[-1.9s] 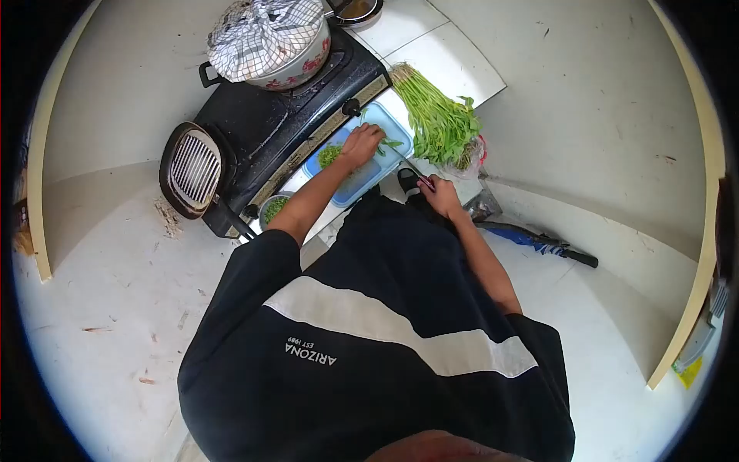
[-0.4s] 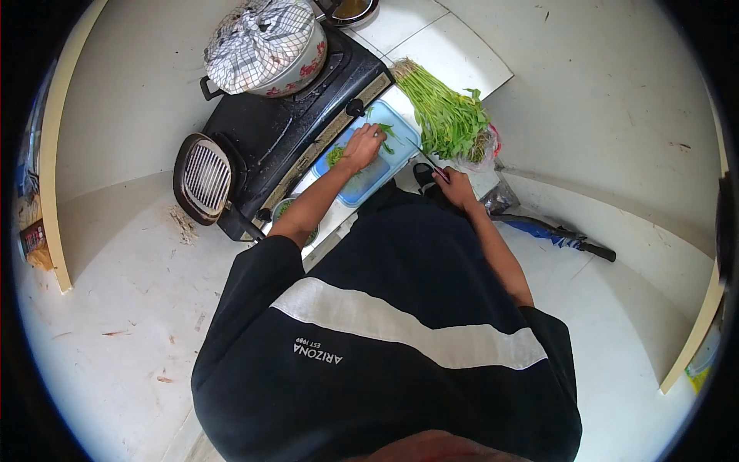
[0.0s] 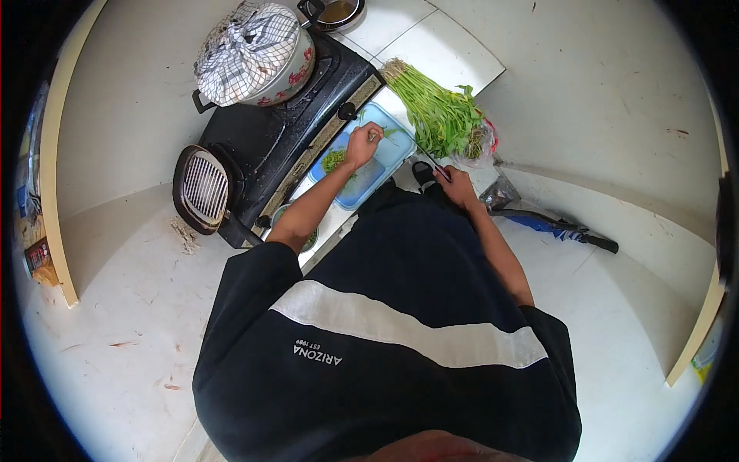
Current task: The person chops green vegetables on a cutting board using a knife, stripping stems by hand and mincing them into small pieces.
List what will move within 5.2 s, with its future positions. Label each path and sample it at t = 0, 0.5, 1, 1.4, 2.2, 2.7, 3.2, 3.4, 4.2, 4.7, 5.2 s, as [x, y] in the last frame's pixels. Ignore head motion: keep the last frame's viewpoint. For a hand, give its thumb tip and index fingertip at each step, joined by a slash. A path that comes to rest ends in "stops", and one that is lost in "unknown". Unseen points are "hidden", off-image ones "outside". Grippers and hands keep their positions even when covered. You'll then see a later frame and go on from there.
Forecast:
kitchen knife with red handle: [428, 160] [436, 157] [419, 151] [395, 124] [364, 129] [359, 138] [353, 148] stops
small bunch of leafy green stems: [380, 135] [379, 133] [372, 136] [363, 148] [349, 168] [347, 183] [344, 164] [350, 149] [358, 155] [364, 158] [376, 166]
left hand: [381, 139]/[384, 136] [380, 130]/[376, 130] [367, 140]/[370, 137] [363, 150]/[361, 147] [345, 167]/[346, 166] [347, 184]/[348, 182] [347, 164]/[347, 162] [349, 150]/[348, 146] [356, 156]/[355, 149] [359, 161]/[358, 150] [375, 165]/[377, 157]

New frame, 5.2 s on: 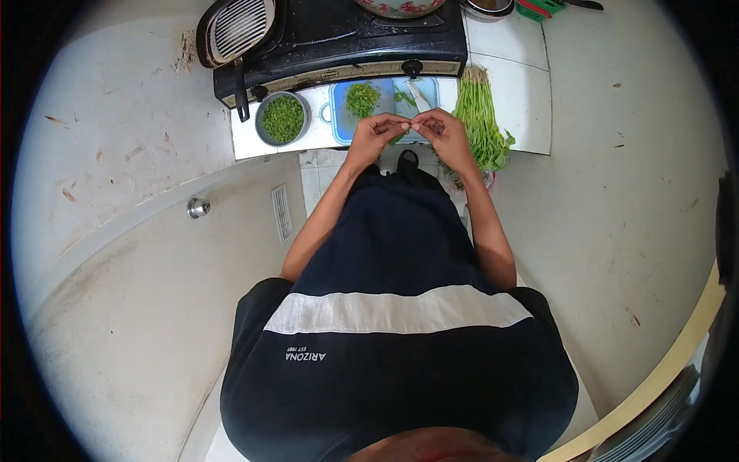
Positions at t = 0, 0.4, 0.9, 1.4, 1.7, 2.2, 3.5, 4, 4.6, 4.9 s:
kitchen knife with red handle: [421, 103] [414, 109] [412, 104] [392, 109] [364, 123] [349, 130] [348, 131] [344, 127] [347, 129] [342, 125]
small bunch of leafy green stems: [403, 128] [382, 127] [363, 120] [356, 120] [355, 122] [353, 126] stops
left hand: [403, 127]/[410, 122] [381, 126]/[386, 120] [357, 121]/[361, 119] [353, 123]/[357, 118] [348, 133]/[354, 126] [348, 138]/[354, 130] stops
right hand: [414, 126]/[414, 121] [422, 121]/[430, 116] [429, 126]/[434, 111] [418, 141]/[422, 130] [393, 152]/[399, 147] [375, 156]/[386, 151] [372, 151]/[384, 149] [367, 148]/[378, 145] [368, 152]/[380, 148] [364, 147]/[376, 143]

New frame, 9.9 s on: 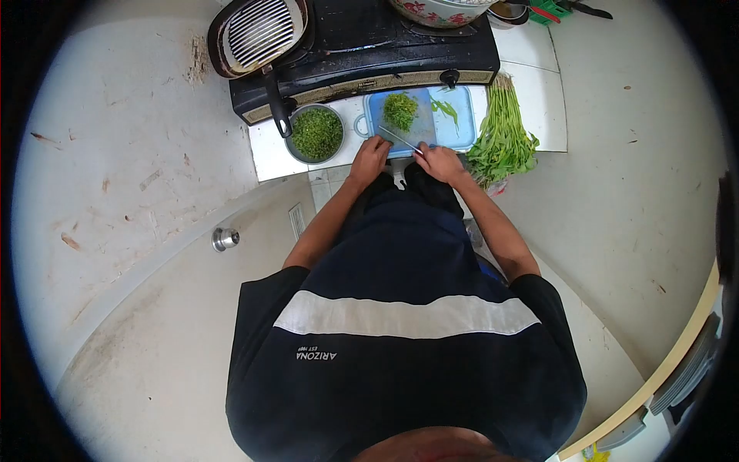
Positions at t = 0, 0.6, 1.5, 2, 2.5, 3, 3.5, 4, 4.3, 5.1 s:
kitchen knife with red handle: [405, 142] [414, 136] [405, 122] [408, 110] [412, 111] [413, 125] [409, 142] [404, 144] [400, 143] [405, 136]
right hand: [416, 155]/[426, 151] [425, 143]/[434, 132] [417, 128]/[428, 122] [421, 114]/[429, 117] [423, 111]/[427, 121] [425, 133]/[438, 136] [419, 154]/[428, 154] [413, 157]/[422, 157] [409, 157]/[418, 156] [413, 149]/[423, 147]

